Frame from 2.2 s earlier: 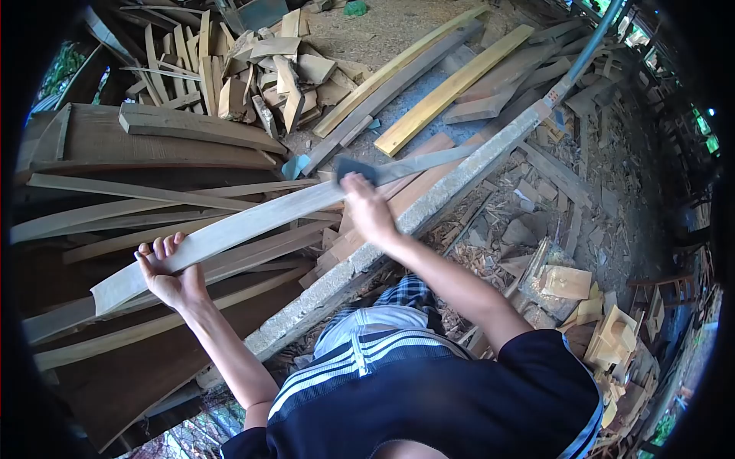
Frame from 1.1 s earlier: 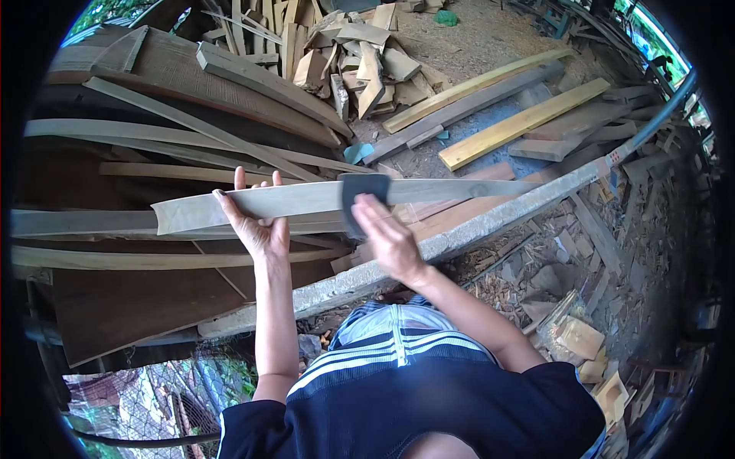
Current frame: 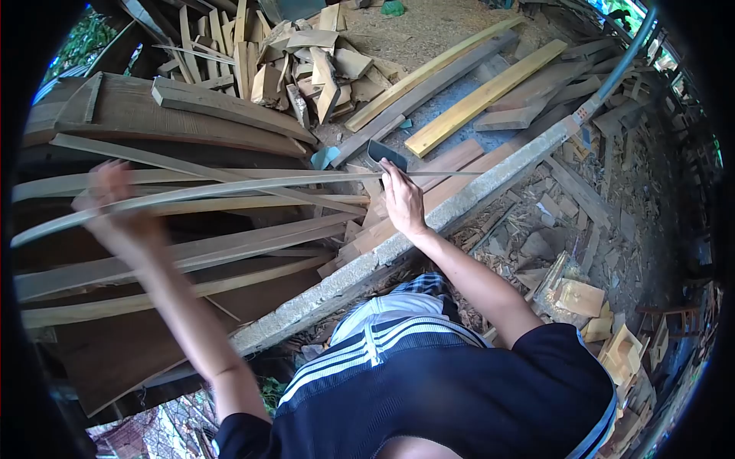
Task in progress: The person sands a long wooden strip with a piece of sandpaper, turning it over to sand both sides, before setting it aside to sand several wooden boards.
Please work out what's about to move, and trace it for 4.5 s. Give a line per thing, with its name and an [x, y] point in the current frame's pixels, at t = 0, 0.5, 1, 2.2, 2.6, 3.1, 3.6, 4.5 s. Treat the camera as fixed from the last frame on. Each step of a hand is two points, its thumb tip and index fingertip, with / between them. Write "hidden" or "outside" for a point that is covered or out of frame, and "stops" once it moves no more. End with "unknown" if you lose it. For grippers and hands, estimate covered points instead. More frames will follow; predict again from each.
dark sandpaper sheet: [387, 157] [406, 160] [392, 151] [440, 149] [443, 163] [438, 171] [418, 152] [402, 149]
long pale wooden strip with notched end: [235, 187] [279, 151] [261, 141] [402, 84] [417, 80] [392, 87] [286, 168] [156, 202]
left hand: [84, 199]/[105, 174] [92, 135]/[108, 123] [126, 114]/[135, 102] [349, 32]/[349, 29] [354, 33]/[351, 32] [343, 46]/[344, 45] [220, 152]/[242, 139] [162, 183]/[161, 218]
right hand: [386, 177]/[385, 163] [401, 174]/[399, 169] [383, 166]/[381, 156] [431, 151]/[429, 161] [436, 165]/[437, 173] [433, 175]/[435, 181] [420, 155]/[420, 162] [405, 149]/[403, 154]

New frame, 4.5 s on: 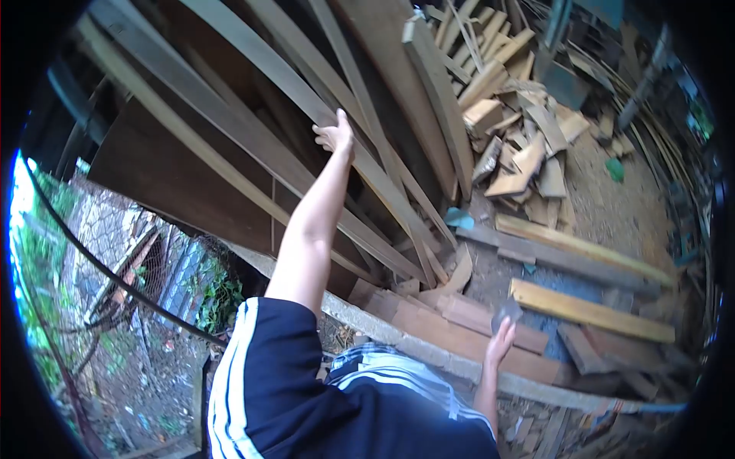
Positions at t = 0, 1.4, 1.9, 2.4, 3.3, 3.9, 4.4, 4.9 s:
dark sandpaper sheet: [506, 316] [498, 307] [542, 325] [583, 340] [539, 337] [542, 324] [518, 332] [507, 331]
long pale wooden strip with notched end: [322, 115] [392, 194] stops
long grey-brown wooden strip: [258, 143] [365, 142] [469, 215] [516, 255] [490, 288] [559, 285] [547, 286] [515, 301]

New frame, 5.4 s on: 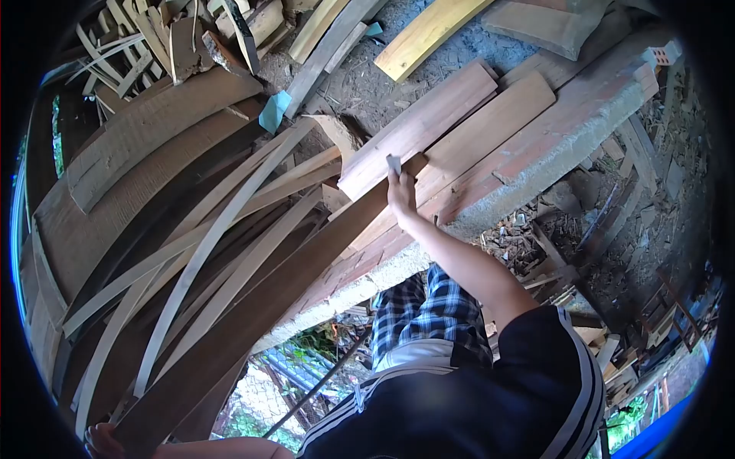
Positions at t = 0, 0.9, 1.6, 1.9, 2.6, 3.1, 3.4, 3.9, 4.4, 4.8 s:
dark sandpaper sheet: [394, 165] [372, 189] [291, 316] [260, 351] [245, 357] [239, 395] [304, 334] [293, 316] [333, 257] [381, 195]
long grey-brown wooden strip: [266, 289] [226, 352] [197, 437] [204, 445] [204, 446] [225, 427] [232, 436] [229, 416] [230, 404] [242, 381]
right hand: [392, 167]/[395, 165] [368, 201]/[377, 186] [288, 332]/[300, 330] [273, 368]/[267, 345] [267, 374]/[274, 359] [264, 405]/[247, 393] [297, 353]/[302, 332] [308, 339]/[308, 314] [334, 280]/[340, 275] [372, 215]/[375, 220]

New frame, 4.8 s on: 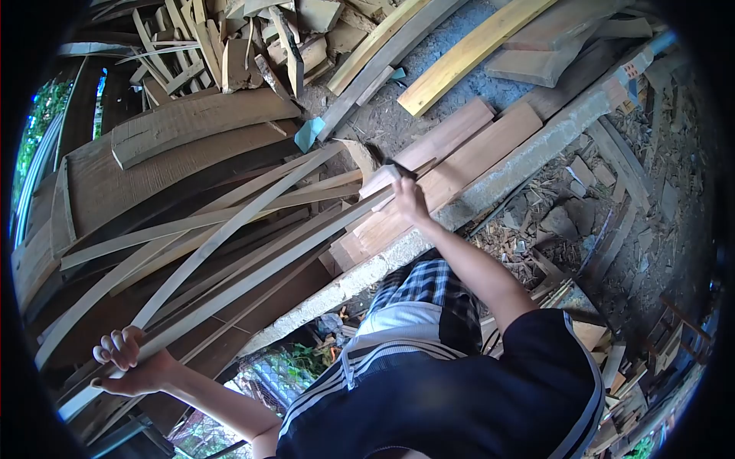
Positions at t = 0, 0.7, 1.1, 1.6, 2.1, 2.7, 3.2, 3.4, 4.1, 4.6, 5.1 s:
dark sandpaper sheet: [399, 170] [417, 158] [425, 153] [432, 154] [365, 161] [395, 150] [397, 147] [378, 147] [422, 154] [371, 157] [439, 113]
long grey-brown wooden strip: [258, 273] [308, 247] [317, 238] [321, 240] [269, 225] [286, 184] [313, 170] [303, 181] [314, 164] [246, 196] [240, 233]
left hand: [97, 382]/[107, 364] [72, 373]/[87, 359] [61, 353]/[78, 341] [60, 335]/[78, 330] [93, 312]/[94, 281] [161, 215]/[174, 196] [156, 195]/[171, 179] [145, 218]/[158, 191] [157, 181]/[175, 156] [153, 223]/[169, 209] [144, 302]/[140, 216]
right hand: [391, 183]/[392, 193] [416, 164]/[418, 170] [420, 158]/[423, 164] [427, 156]/[430, 161] [370, 172]/[372, 172] [390, 162]/[385, 160] [389, 162]/[388, 164] [383, 155]/[383, 152] [415, 155]/[418, 165] [367, 174]/[364, 170] [436, 126]/[439, 143]

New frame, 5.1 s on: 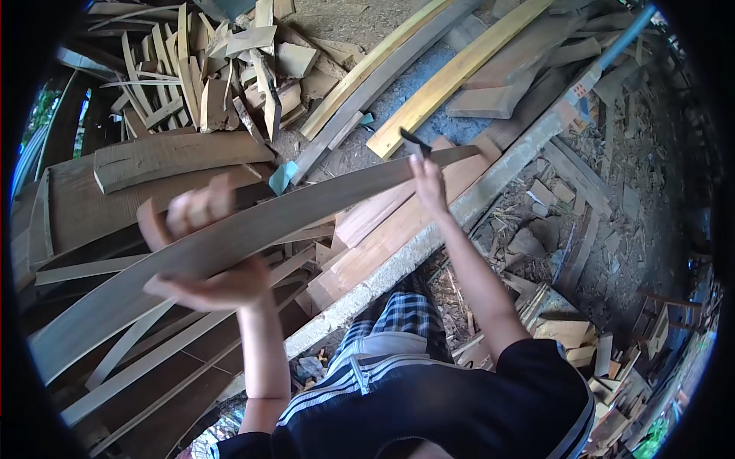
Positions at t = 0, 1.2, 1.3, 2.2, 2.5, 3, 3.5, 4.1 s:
dark sandpaper sheet: [415, 143] [469, 154] [451, 154] [428, 149] [372, 159] [357, 181] [361, 197] [333, 206]
long grey-brown wooden strip: [264, 224] [270, 232] [275, 226] [298, 195] [256, 233] [227, 266] [225, 284] [258, 271]
left hand: [153, 287]/[160, 199] [145, 269]/[155, 250] [145, 263]/[156, 247] [151, 235]/[174, 205] [122, 295]/[139, 256] [127, 344]/[118, 289] [136, 356]/[141, 310] [145, 344]/[162, 314]
right hand: [413, 154]/[414, 170] [458, 157]/[459, 165] [447, 163]/[448, 167] [436, 166]/[433, 153] [378, 187]/[377, 184] [357, 206]/[360, 194] [356, 212]/[356, 217] [341, 237]/[342, 210]

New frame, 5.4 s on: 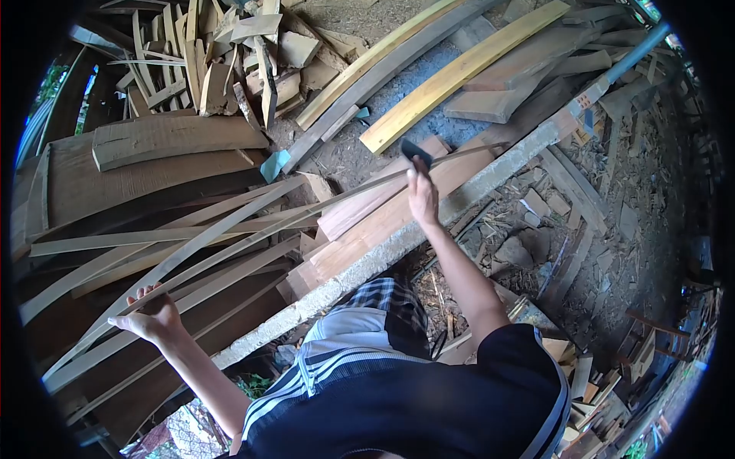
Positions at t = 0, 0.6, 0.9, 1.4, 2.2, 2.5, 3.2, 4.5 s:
dark sandpaper sheet: [416, 155] [407, 166] [352, 178] [250, 247] [303, 193] [361, 168] [297, 216] [230, 281]
long grey-brown wooden strip: [276, 227] [229, 264] [202, 278] [209, 288] [207, 260] [218, 259] [241, 254] [202, 296]
left hand: [110, 320]/[130, 298] [117, 338]/[130, 302] [115, 341]/[115, 291] [140, 331]/[150, 312] [136, 295]/[151, 276] [146, 296]/[152, 267] [143, 304]/[144, 289] [157, 335]/[163, 314]
right hand: [415, 169]/[417, 163] [404, 175]/[406, 180] [365, 201]/[360, 185] [265, 267]/[255, 249] [305, 220]/[308, 197] [353, 187]/[359, 174] [312, 232]/[305, 214] [257, 293]/[231, 284]

